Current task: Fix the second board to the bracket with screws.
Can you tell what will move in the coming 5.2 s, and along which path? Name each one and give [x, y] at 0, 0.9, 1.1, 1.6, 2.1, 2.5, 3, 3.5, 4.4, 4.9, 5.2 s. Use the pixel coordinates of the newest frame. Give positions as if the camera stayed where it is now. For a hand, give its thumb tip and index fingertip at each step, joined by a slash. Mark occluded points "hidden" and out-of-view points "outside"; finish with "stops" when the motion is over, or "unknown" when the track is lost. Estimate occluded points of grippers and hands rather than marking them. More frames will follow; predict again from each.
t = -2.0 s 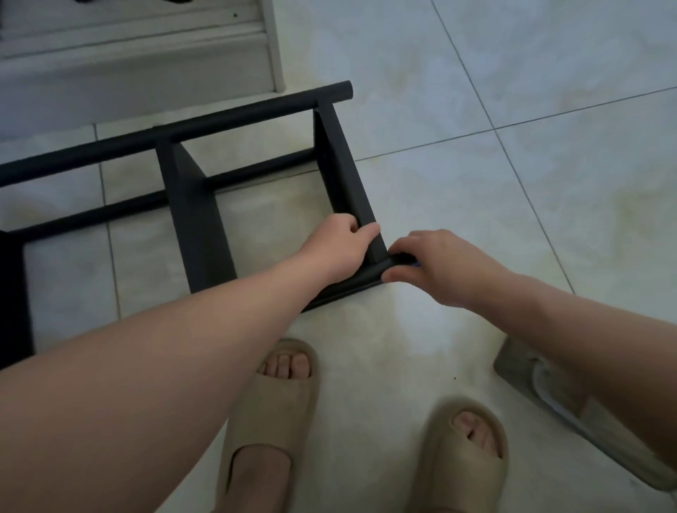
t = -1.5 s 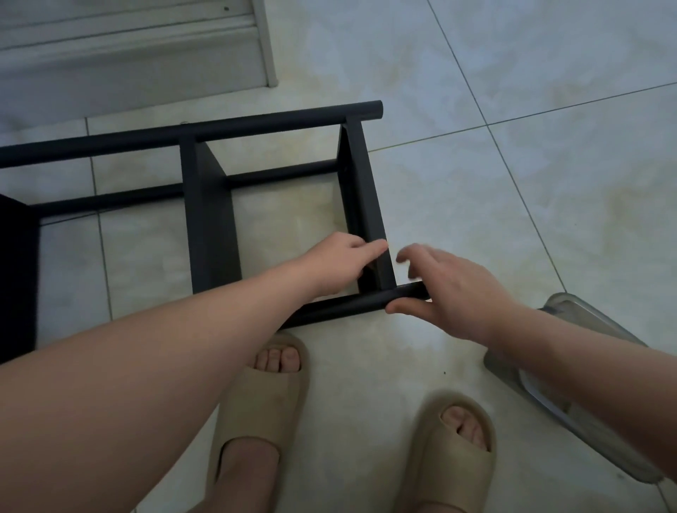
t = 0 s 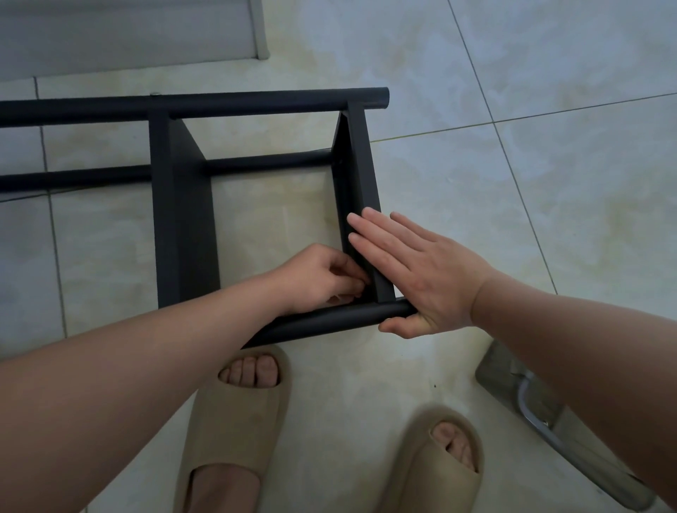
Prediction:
left hand: [358, 287]/[365, 287] [370, 291]/[382, 296] [371, 293]/[383, 298] [371, 295]/[384, 297] [373, 296]/[379, 297] [374, 293]/[380, 299] [372, 294]/[381, 299] [371, 295]/[379, 302] [373, 295]/[384, 300] [374, 295]/[382, 303] [370, 298]/[377, 298]

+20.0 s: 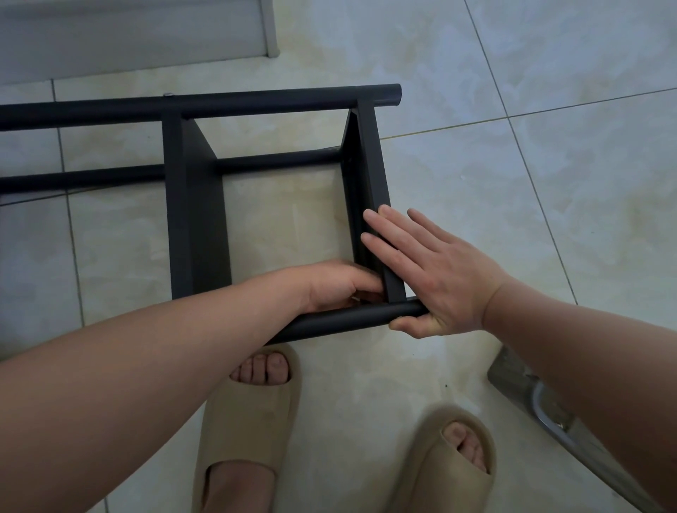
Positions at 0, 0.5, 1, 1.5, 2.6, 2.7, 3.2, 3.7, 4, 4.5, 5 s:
black metal shelf rack: [198, 209] [198, 209] [198, 209] [199, 209] [198, 208] [199, 209] [198, 208] [199, 208] [192, 215] [120, 264] [55, 481]
left hand: [389, 294]/[394, 300] [383, 291]/[395, 294] [385, 297]/[392, 292] [388, 294]/[393, 295] [386, 296]/[394, 289] [384, 297]/[395, 288] [386, 295]/[390, 296] [378, 294]/[392, 278] [355, 286]/[329, 313] [315, 310]/[282, 308] [328, 275]/[308, 276]
right hand: [382, 311]/[370, 228] [382, 311]/[370, 228] [382, 311]/[371, 228] [382, 310]/[370, 227] [382, 310]/[370, 229] [382, 309]/[370, 228] [381, 310]/[371, 228] [382, 311]/[370, 231] [379, 316]/[369, 231] [420, 339]/[416, 229] [445, 405]/[480, 235]

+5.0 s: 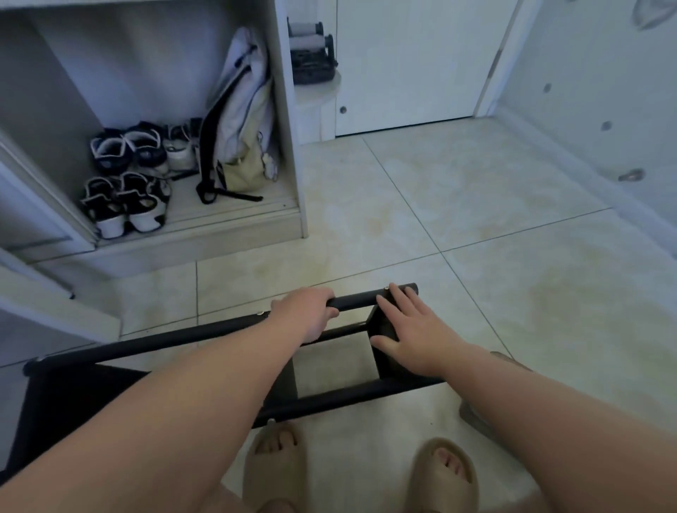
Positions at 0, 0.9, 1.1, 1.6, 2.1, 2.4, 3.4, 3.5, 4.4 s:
black metal shelf rack: [259, 370] [246, 301] stops
small silver screw: hidden hidden hidden hidden hidden hidden [512, 336] [492, 317] [388, 301]
left hand: [336, 306]/[330, 310] [332, 275]/[322, 246] [355, 299]/[347, 266] [480, 365]/[475, 323] [479, 391]/[470, 374] [479, 396]/[475, 389] [443, 351]/[443, 354] [432, 338]/[432, 341] [370, 284]/[365, 305]
right hand: [370, 334]/[377, 290] [354, 288]/[364, 257] [393, 304]/[402, 267] [527, 371]/[530, 339] [515, 405]/[498, 390] [482, 395]/[470, 384] [512, 343]/[508, 334] [497, 323]/[489, 315] [400, 304]/[400, 304]

